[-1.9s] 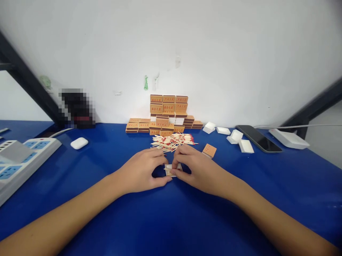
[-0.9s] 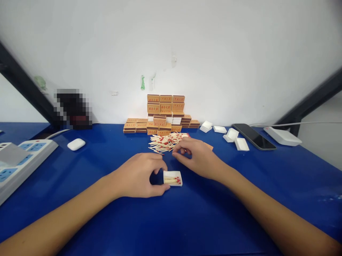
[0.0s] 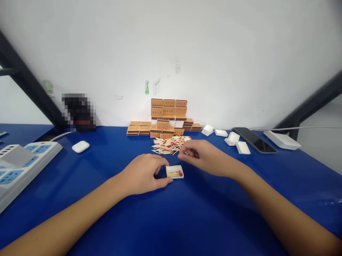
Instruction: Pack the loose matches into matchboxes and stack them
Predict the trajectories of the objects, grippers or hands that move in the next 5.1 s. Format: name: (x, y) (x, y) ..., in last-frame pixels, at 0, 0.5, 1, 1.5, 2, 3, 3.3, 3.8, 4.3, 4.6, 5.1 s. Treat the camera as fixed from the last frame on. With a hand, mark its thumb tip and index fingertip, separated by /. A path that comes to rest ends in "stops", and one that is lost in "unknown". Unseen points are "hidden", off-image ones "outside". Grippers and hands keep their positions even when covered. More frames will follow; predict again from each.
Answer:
right hand: (180, 155)/(186, 161) (175, 171)/(176, 176) (187, 148)/(193, 155) (187, 151)/(190, 154) (198, 159)/(201, 160) (200, 155)/(203, 159) (196, 154)/(200, 157) (201, 157)/(204, 160) (204, 159)/(204, 160) (202, 158)/(203, 160) (195, 158)/(195, 160)

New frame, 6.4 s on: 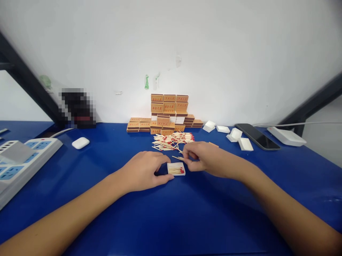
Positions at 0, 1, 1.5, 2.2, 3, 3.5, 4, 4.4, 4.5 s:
red-tipped match: (176, 158) (177, 158) (176, 168) hidden hidden hidden hidden hidden hidden
pair of red-tipped matches: hidden hidden hidden (181, 152) (182, 152) (180, 151) (183, 155) (175, 163) (175, 163)
right hand: (189, 163)/(190, 164) (179, 156)/(181, 160) (179, 163)/(182, 167) (189, 157)/(190, 160) (183, 149)/(188, 154) (180, 151)/(184, 153) (187, 156)/(191, 159) (177, 166)/(180, 169) (179, 166)/(183, 169)

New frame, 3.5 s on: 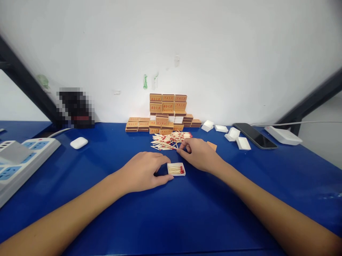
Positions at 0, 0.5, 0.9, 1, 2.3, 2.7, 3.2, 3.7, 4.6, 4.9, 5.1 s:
pair of red-tipped matches: (178, 150) (182, 154) (173, 162) (174, 162) hidden hidden hidden hidden hidden hidden hidden
left hand: (171, 177)/(171, 167) (171, 177)/(170, 166) (171, 177)/(163, 173) (171, 177)/(164, 172) (172, 177)/(170, 168) (172, 177)/(170, 168) (171, 177)/(167, 170) (171, 177)/(170, 168) stops
right hand: (178, 150)/(182, 152) (185, 155)/(189, 158) (176, 165)/(179, 168) (178, 165)/(181, 168) (183, 146)/(186, 148) (186, 140)/(186, 144) (180, 162)/(179, 168) (187, 148)/(186, 151) (180, 157)/(183, 161) (193, 140)/(194, 142) (190, 143)/(192, 146)

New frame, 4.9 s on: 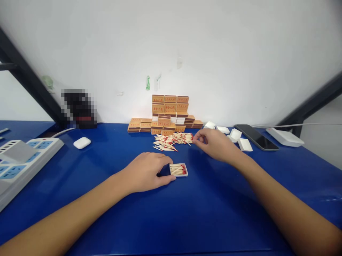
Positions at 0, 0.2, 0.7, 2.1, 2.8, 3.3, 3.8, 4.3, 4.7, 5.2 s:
red-tipped match: hidden (189, 142) (185, 146) (178, 168) (180, 168) (179, 167) (176, 169) hidden hidden hidden
left hand: (174, 177)/(173, 168) (174, 177)/(173, 168) (174, 178)/(172, 169) (175, 177)/(169, 171) (174, 177)/(172, 169) (175, 176)/(169, 171) (174, 177)/(165, 173) (174, 176)/(172, 167) stops
right hand: (195, 140)/(196, 142) (192, 144)/(194, 147) (191, 147)/(194, 150) (180, 166)/(182, 169) (187, 164)/(186, 169) (183, 164)/(180, 166) (180, 168)/(178, 173) (182, 150)/(180, 151) (177, 148)/(177, 151) (187, 153)/(190, 155)

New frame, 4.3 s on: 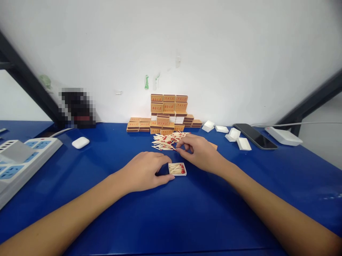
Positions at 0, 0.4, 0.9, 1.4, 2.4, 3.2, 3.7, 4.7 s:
bunch of red-tipped matches: hidden hidden (182, 154) (184, 159) (188, 158) stops
right hand: (180, 149)/(179, 151) (175, 148)/(175, 150) (186, 153)/(189, 155) (183, 153)/(184, 157) (182, 147)/(188, 150) (179, 144)/(178, 147) (188, 150)/(191, 154) (185, 147)/(188, 151)

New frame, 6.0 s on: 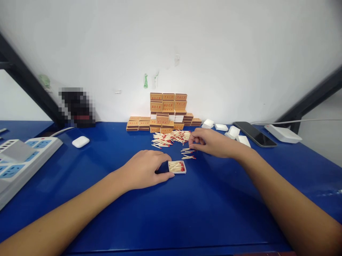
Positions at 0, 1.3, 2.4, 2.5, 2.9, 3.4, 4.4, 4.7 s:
bunch of red-tipped matches: (188, 154) (186, 155) (176, 165) stops
right hand: (192, 145)/(192, 148) (187, 157)/(192, 157) (178, 164)/(181, 166) (177, 164)/(180, 166) (180, 162)/(183, 166) (182, 164)/(186, 167) stops

